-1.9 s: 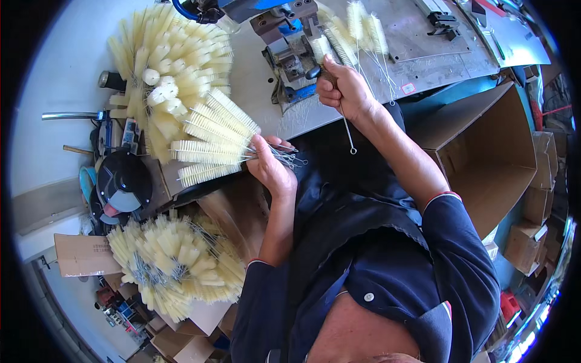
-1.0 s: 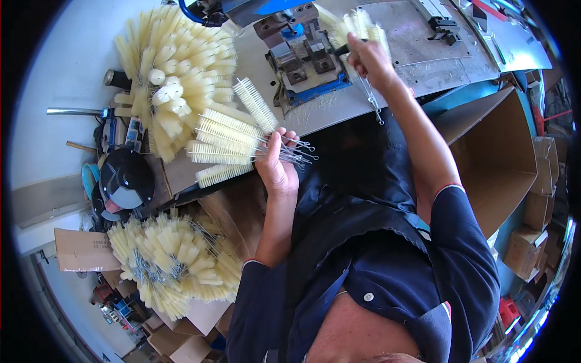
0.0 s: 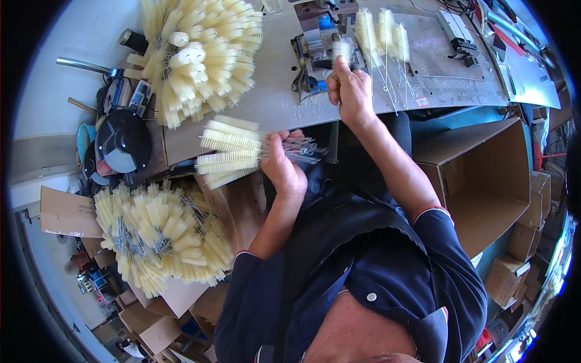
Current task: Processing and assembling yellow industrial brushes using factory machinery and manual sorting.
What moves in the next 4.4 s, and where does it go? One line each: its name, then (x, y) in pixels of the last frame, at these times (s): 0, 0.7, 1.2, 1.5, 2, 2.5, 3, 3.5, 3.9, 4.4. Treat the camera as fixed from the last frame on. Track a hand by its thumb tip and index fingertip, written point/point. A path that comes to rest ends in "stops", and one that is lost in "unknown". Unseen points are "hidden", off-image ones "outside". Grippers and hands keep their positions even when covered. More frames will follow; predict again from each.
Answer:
bunch of yellow wire-handled brushes: (236, 151) (237, 135) (237, 130) (247, 122) (246, 120) (246, 120) (260, 121) (255, 124) (194, 161) (215, 137)
small black hand tool: (325, 64) (303, 62) (327, 79) (337, 68) (340, 68) (365, 46) (333, 75) (331, 70) (296, 64) (304, 72)
yellow bottle brush: (340, 73) (318, 70) (344, 75) (352, 68) (356, 68) (380, 45) stops
yellow bottle brush: hidden hidden hidden hidden hidden (296, 79) (308, 81) (319, 76) (308, 71) (321, 73)
left hand: (274, 134)/(278, 134) (276, 125)/(280, 124) (281, 123)/(279, 118) (290, 119)/(287, 114) (293, 119)/(287, 113) (299, 118)/(291, 112) (312, 122)/(306, 116) (303, 123)/(305, 122) (243, 139)/(245, 132) (259, 123)/(262, 123)
right hand: (341, 57)/(335, 84) (334, 41)/(306, 53) (341, 67)/(337, 81) (350, 58)/(347, 70) (352, 56)/(350, 68) (375, 35)/(373, 57) (319, 78)/(318, 96) (314, 65)/(315, 84) (315, 46)/(302, 59) (313, 61)/(319, 74)

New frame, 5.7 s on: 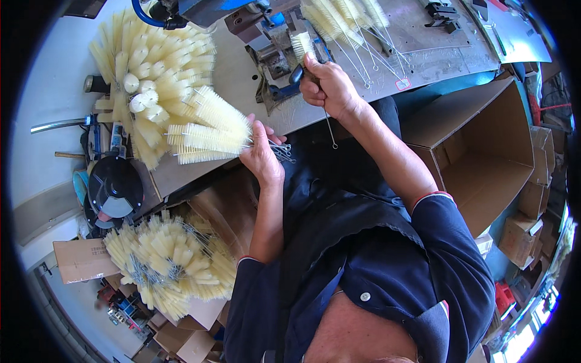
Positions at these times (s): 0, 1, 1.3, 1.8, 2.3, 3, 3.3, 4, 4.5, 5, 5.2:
bunch of yellow wire-handled brushes: (215, 130) (213, 130) (213, 129) (217, 126) (216, 126) (216, 129) (213, 135) (220, 131) (229, 124) (256, 124) (254, 128)
small black hand tool: (297, 75) (293, 68) (294, 68) (298, 67) (298, 66) (299, 65) (333, 66) (396, 9) (332, 54) (302, 94) (319, 78)
yellow bottle brush: (310, 67) (304, 82) (304, 83) (314, 77) (310, 75) (318, 78) (350, 75) (390, 18) (382, 16) stops
yellow bottle brush: hidden hidden hidden hidden hidden hidden hidden hidden hidden (290, 101) (302, 79)
left hand: (258, 122)/(254, 115) (255, 124)/(262, 128) (257, 129)/(256, 119) (264, 127)/(258, 117) (263, 128)/(256, 119) (261, 129)/(255, 118) (258, 131)/(252, 120) (263, 128)/(257, 118) (268, 129)/(286, 133) (300, 139)/(309, 140) (291, 140)/(297, 139)
right hand: (307, 54)/(313, 78) (301, 56)/(310, 73) (307, 53)/(317, 78) (313, 49)/(321, 74) (312, 52)/(313, 68) (310, 50)/(317, 64) (337, 56)/(349, 86) (389, 22)/(394, 24) (317, 64)/(333, 77) (284, 109)/(297, 127) (295, 79)/(292, 93)

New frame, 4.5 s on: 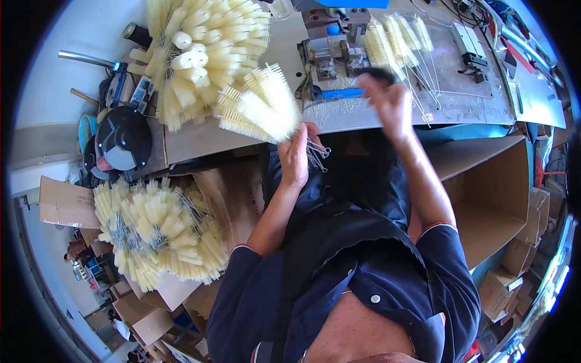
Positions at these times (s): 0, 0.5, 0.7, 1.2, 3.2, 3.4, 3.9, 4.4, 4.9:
bunch of yellow wire-handled brushes: (265, 109) (291, 117) (288, 120) (244, 126) (248, 120) (247, 120) (247, 126) (255, 125) (264, 132)
small black hand tool: (376, 74) (341, 101) (361, 92) (318, 94) (347, 84) (349, 80) (360, 80) (431, 48) (313, 89)
yellow bottle brush: hidden (324, 117) (337, 105) (327, 102) (369, 80) (371, 79) (385, 78) (436, 55) (443, 67)
yellow bottle brush: hidden hidden hidden (266, 103) (271, 92) (271, 93) (278, 97) (294, 93) (329, 89)
left hand: (301, 124)/(315, 133) (328, 142)/(334, 145) (319, 140)/(324, 141) (290, 140)/(290, 135) (284, 122)/(290, 119) (282, 122)/(288, 119) (294, 129)/(287, 119) (306, 130)/(299, 123) (313, 146)/(314, 138)
right hand: (361, 79)/(370, 95) (321, 110)/(328, 130) (341, 86)/(332, 98) (333, 75)/(329, 88) (360, 65)/(355, 85) (362, 63)/(357, 81) (376, 61)/(373, 78) (410, 46)/(411, 50) (320, 83)/(325, 107)

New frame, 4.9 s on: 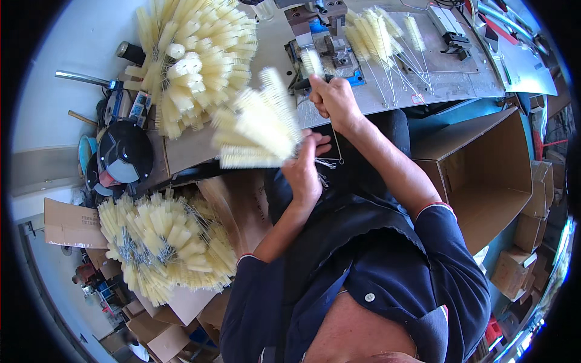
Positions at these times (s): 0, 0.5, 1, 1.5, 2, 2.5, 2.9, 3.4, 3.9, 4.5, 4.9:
bunch of yellow wire-handled brushes: (261, 129) (240, 134) (232, 134) (234, 126) (244, 114) (249, 112) (250, 111) (250, 110) (249, 110) (254, 115) (251, 115)
small black hand tool: (304, 83) (305, 68) (289, 56) (297, 73) (307, 82) (337, 79) (331, 75) (337, 78) (338, 77) (441, 62) (409, 22)
yellow bottle brush: (319, 82) (294, 39) (294, 45) (316, 74) (316, 76) (347, 73) (343, 73) (348, 72) (349, 75) (429, 63) hidden
left hand: (310, 137)/(310, 131) (287, 132)/(287, 127) (277, 126)/(285, 128) (276, 126)/(278, 120) (279, 119)/(281, 114) (280, 118)/(296, 124) (282, 117)/(295, 124) (283, 116)/(295, 123) (282, 115)/(296, 121) (285, 120)/(292, 122) (284, 121)/(292, 123)
right hand: (310, 77)/(317, 99) (322, 48)/(305, 61) (303, 34)/(281, 50) (311, 65)/(310, 76) (314, 67)/(314, 76) (348, 67)/(345, 78) (340, 62)/(342, 75) (342, 65)/(344, 87) (342, 65)/(346, 89) (426, 65)/(435, 72) (390, 29)/(405, 34)

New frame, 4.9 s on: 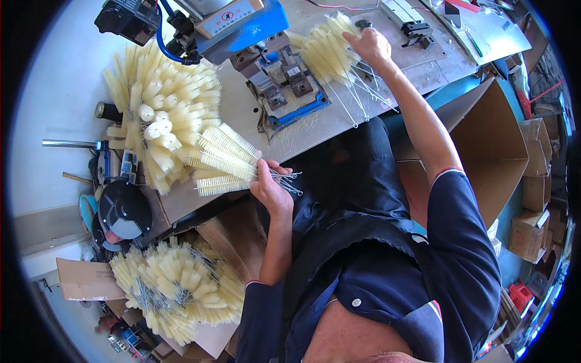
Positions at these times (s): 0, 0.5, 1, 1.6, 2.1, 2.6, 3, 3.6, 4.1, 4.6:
bunch of yellow wire-handled brushes: (228, 161) (235, 161) (235, 158) (204, 211) (212, 187) (211, 185) (212, 180) (218, 166) stops
small black hand tool: (363, 25) (363, 68) (321, 94) (289, 109) (290, 100) (250, 105) (299, 109) (293, 100) (296, 96) (297, 96)
yellow bottle brush: hidden hidden (273, 138) (279, 117) (281, 109) (263, 109) (291, 112) (307, 97) stops
left hand: (260, 160)/(268, 160) (266, 161)/(275, 160) (275, 161)/(282, 159) (238, 193)/(243, 190) (245, 174)/(250, 170) (245, 169)/(248, 166) (244, 168)/(249, 161) (256, 160)/(262, 155) stops
right hand: (346, 37)/(362, 37) (347, 90)/(366, 85) (309, 108)/(316, 104) (277, 107)/(282, 124) (280, 94)/(280, 115) (263, 85)/(257, 100) (285, 103)/(289, 126) (301, 82)/(307, 98) (307, 79)/(312, 102) (306, 82)/(309, 100)

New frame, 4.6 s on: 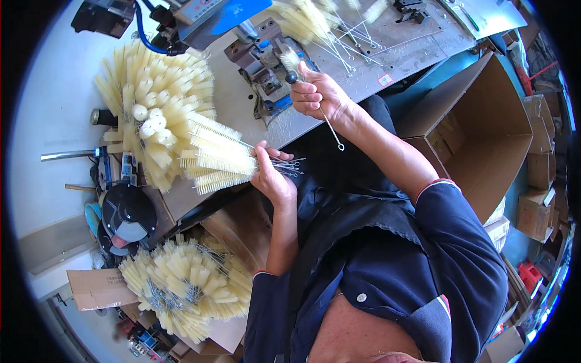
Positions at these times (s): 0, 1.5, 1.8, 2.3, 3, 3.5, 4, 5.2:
bunch of yellow wire-handled brushes: (221, 156) (228, 146) (229, 148) (241, 155) (223, 160) (224, 150) (229, 141) (241, 137)
small black hand tool: (291, 78) (370, 4) (342, 21) (287, 94) (247, 95) (286, 93) (293, 85) (296, 85)
yellow bottle brush: (300, 78) (355, 10) hidden hidden hidden hidden hidden hidden
yellow bottle brush: hidden hidden (240, 116) (273, 103) (262, 95) (295, 83) (303, 79) (344, 19)
left hand: (258, 147)/(264, 142) (265, 147)/(260, 136) (265, 146)/(267, 137) (278, 154)/(282, 145) (256, 154)/(263, 145) (255, 150)/(257, 139) (261, 145)/(266, 135) (272, 142)/(283, 145)
right hand: (300, 63)/(304, 81) (353, 12)/(369, 16) (321, 32)/(334, 38) (269, 97)/(280, 118) (254, 78)/(252, 90) (293, 73)/(302, 103) (294, 68)/(303, 86) (288, 92)/(306, 108)

